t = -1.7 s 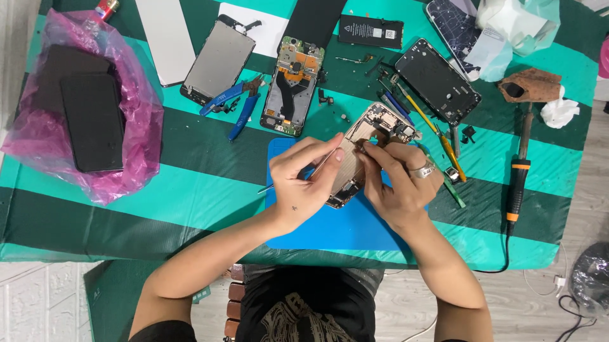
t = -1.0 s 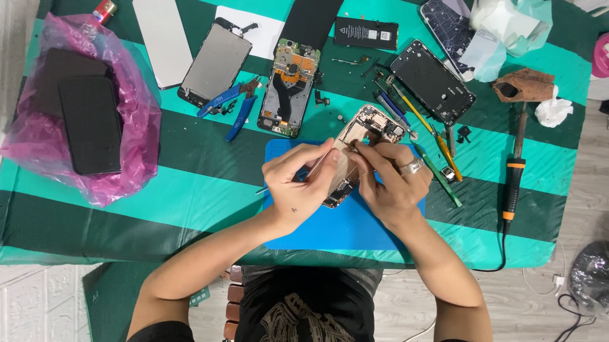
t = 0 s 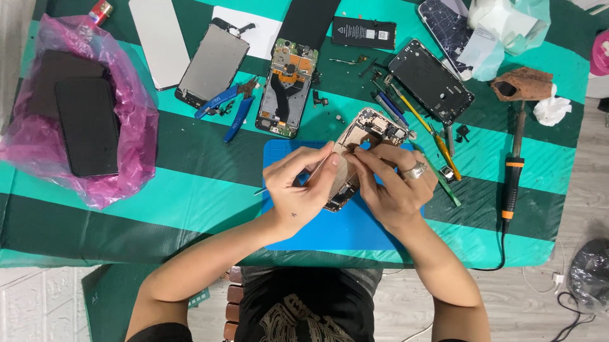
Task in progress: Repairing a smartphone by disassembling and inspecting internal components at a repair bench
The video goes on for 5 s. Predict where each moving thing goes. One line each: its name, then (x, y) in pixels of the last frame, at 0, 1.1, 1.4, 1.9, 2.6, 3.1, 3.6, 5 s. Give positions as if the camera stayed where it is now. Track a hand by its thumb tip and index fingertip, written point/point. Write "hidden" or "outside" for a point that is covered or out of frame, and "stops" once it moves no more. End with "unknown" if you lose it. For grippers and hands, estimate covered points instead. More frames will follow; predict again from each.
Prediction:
gold iPhone rear housing: (354, 158) (359, 172) (358, 170) (357, 168) (357, 167) (359, 169) (356, 163) (307, 101)
black precision screwdriver: (366, 157) (420, 138) (414, 131) (412, 128) (407, 127) (405, 125) (404, 123) (394, 159)
left hand: (335, 154)/(336, 149) (336, 158)/(335, 142) (336, 155)/(334, 139) (334, 154)/(333, 137) (329, 154)/(330, 138) (328, 158)/(331, 138) (322, 151)/(326, 133) (277, 106)/(278, 87)
right hand: (353, 147)/(354, 150) (418, 147)/(423, 134) (414, 139)/(415, 127) (417, 136)/(417, 126) (411, 136)/(412, 126) (410, 138)/(409, 130) (406, 139)/(406, 123) (387, 161)/(374, 156)

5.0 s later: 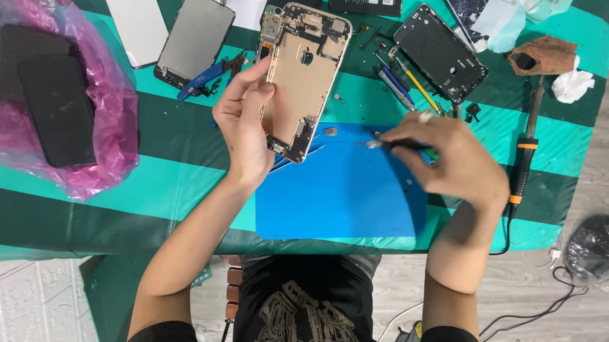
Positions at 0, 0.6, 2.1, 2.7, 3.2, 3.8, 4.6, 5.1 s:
gold iPhone rear housing: (301, 81) (309, 85) (353, 116) (352, 116) (352, 116) (353, 115) (346, 112) (344, 111)
black precision screwdriver: (398, 144) (387, 132) (391, 124) (389, 125) (387, 126) (388, 127) (377, 123) (377, 120)
left hand: (267, 87)/(267, 64) (274, 87)/(277, 66) (352, 139)/(355, 127) (350, 138)/(354, 131) (349, 136)/(350, 134) (349, 138)/(349, 136) (337, 124)/(340, 125) (337, 123)/(337, 112)
right hand: (390, 147)/(376, 142) (379, 119)/(376, 117) (381, 121)/(376, 120) (378, 124)/(375, 120) (377, 125)/(373, 120) (378, 125)/(374, 122) (372, 117)/(365, 116) (375, 112)/(368, 111)

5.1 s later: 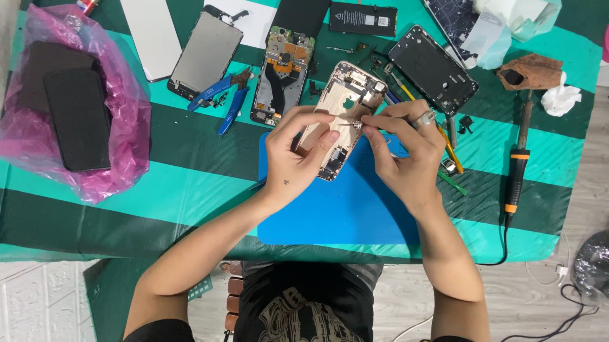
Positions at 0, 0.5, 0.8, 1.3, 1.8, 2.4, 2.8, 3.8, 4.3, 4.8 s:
gold iPhone rear housing: (341, 119) (343, 125) (347, 129) (348, 131) stops
left hand: (334, 129)/(333, 119) (320, 125)/(326, 101) (325, 127)/(330, 102) (327, 129)/(333, 104) (327, 131)/(332, 107) (323, 134)/(329, 109) (321, 137)/(327, 114) (320, 139)/(325, 117) stops
right hand: (369, 120)/(363, 118) (369, 122)/(364, 115) (365, 126)/(363, 122) (363, 126)/(362, 121) (363, 126)/(362, 121) (355, 130)/(362, 121) (349, 133)/(362, 118) (359, 132)/(364, 125) stops

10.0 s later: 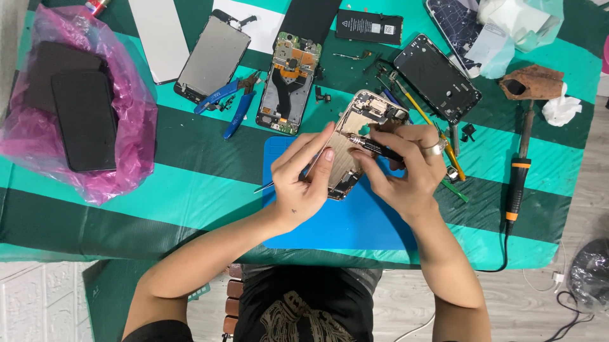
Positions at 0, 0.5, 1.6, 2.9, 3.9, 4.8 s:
gold iPhone rear housing: (353, 144) (353, 146) (354, 144) (362, 157) (364, 159) (354, 142)
black precision screwdriver: (373, 146) (373, 147) (374, 146) (462, 132) (443, 122) (442, 124)
left hand: (327, 148)/(332, 126) (328, 149)/(333, 127) (329, 151)/(331, 126) (317, 151)/(329, 130) (320, 160)/(335, 144) (312, 148)/(324, 132)
right hand: (358, 147)/(373, 131) (361, 147)/(372, 132) (369, 143)/(371, 135) (477, 132)/(465, 138) (464, 115)/(448, 122) (460, 118)/(445, 121)

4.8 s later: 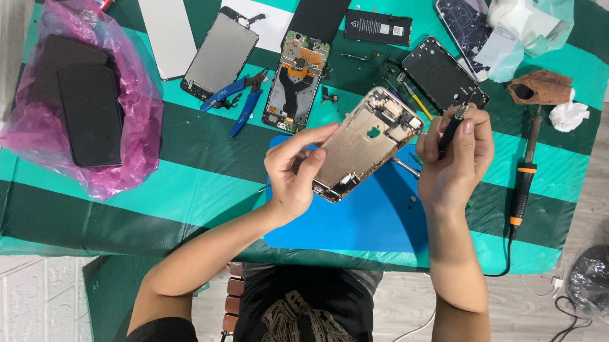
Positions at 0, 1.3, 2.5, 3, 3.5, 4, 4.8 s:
gold iPhone rear housing: (363, 144) (321, 92) (334, 100) (359, 115) (365, 117) (362, 118) (358, 117)
black precision screwdriver: (451, 127) (397, 164) (389, 174) (386, 173) (390, 175) stops
left hand: (320, 149)/(333, 133) (283, 94)/(289, 68) (295, 104)/(302, 77) (319, 132)/(323, 97) (323, 144)/(321, 104) (321, 149)/(319, 106) (324, 150)/(318, 109)
right hand: (470, 122)/(454, 125) (388, 164)/(384, 143) (382, 169)/(370, 149) (385, 174)/(375, 156) (384, 173)/(379, 160) (383, 173)/(374, 157) (383, 176)/(374, 156)

